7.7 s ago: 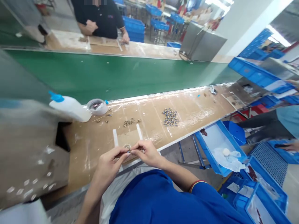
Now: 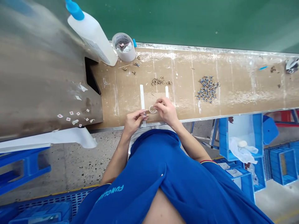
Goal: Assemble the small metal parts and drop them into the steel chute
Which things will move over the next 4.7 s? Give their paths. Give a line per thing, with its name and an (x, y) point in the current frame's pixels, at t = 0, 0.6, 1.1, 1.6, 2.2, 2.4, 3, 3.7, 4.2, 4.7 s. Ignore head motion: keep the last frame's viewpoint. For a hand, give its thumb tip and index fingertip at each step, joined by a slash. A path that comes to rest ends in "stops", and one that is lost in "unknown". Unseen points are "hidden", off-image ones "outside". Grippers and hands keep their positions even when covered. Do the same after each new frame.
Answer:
small brass cap: hidden hidden hidden hidden hidden hidden hidden (166, 83) (163, 107) (153, 113)
thin wooden glue pick: (153, 108) (155, 110) (149, 114) (149, 115) (148, 115) (149, 115) hidden hidden hidden hidden
left hand: (146, 114)/(147, 112) (148, 117)/(148, 115) (149, 118)/(149, 117) (148, 118)/(149, 117) (149, 118)/(149, 117) (149, 118)/(148, 118) (148, 117)/(146, 117) (146, 119)/(143, 118) (150, 116)/(149, 115) (151, 116)/(151, 117)
right hand: (154, 106)/(152, 109) (156, 107)/(154, 110) (153, 111)/(152, 113) (152, 112)/(151, 113) (150, 113)/(149, 115) (149, 114)/(148, 116) (162, 103)/(161, 97) (167, 82)/(167, 84) (161, 105)/(158, 105) (151, 113)/(154, 112)

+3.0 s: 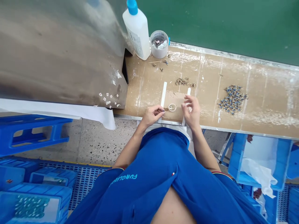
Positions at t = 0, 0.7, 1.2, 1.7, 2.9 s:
small blue metal part: (164, 111) (164, 110) (170, 109) (171, 109) (175, 114)
small brass cap: hidden (190, 84) (186, 106) (175, 109) (176, 114)
left hand: (166, 113)/(164, 113) (166, 114)/(162, 112) (172, 112)/(170, 111) (172, 112)/(172, 113) (174, 114)/(173, 117)
right hand: (183, 102)/(183, 97) (192, 83)/(191, 85) (185, 104)/(181, 103) (175, 109)/(176, 109) (175, 114)/(176, 116)

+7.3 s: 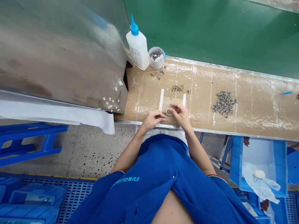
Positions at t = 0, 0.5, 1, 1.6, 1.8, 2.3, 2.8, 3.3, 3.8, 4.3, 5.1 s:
small brass cap: hidden hidden hidden hidden hidden hidden hidden (182, 89) (170, 113) (168, 116) (168, 119)
left hand: (166, 119)/(164, 118) (169, 119)/(164, 120) (168, 119)/(164, 121) (168, 119)/(164, 121) (167, 119)/(164, 121) (168, 119)/(164, 121) (168, 118)/(163, 121) (167, 117)/(162, 121) (166, 117)/(163, 121) (168, 118)/(165, 121) (166, 120)/(164, 125)
right hand: (168, 108)/(168, 106) (171, 111)/(169, 113) (174, 112)/(173, 115) (171, 114)/(170, 116) (171, 114)/(170, 117) (171, 115)/(169, 117) (175, 109)/(174, 109) (183, 90)/(182, 91) (170, 113)/(172, 113) (168, 117)/(169, 117) (167, 120)/(169, 123)

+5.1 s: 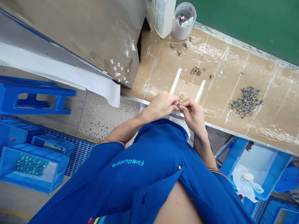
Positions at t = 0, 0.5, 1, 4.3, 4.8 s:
left hand: (176, 105)/(173, 109) (180, 105)/(180, 107) (181, 105)/(176, 112) (113, 19)/(119, 3) unknown
right hand: (178, 104)/(179, 108) (185, 102)/(184, 104) (184, 106)/(185, 110) unknown

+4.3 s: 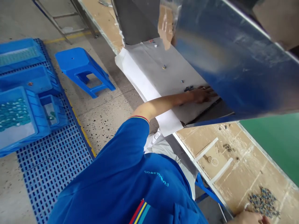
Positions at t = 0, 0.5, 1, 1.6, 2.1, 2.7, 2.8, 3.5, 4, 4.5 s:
small blue metal part: hidden hidden hidden (210, 152) (212, 156) (210, 158) (209, 158) stops
thin wooden glue pick: hidden hidden hidden hidden hidden (218, 160) (216, 158) (223, 165) (217, 162) (216, 161)

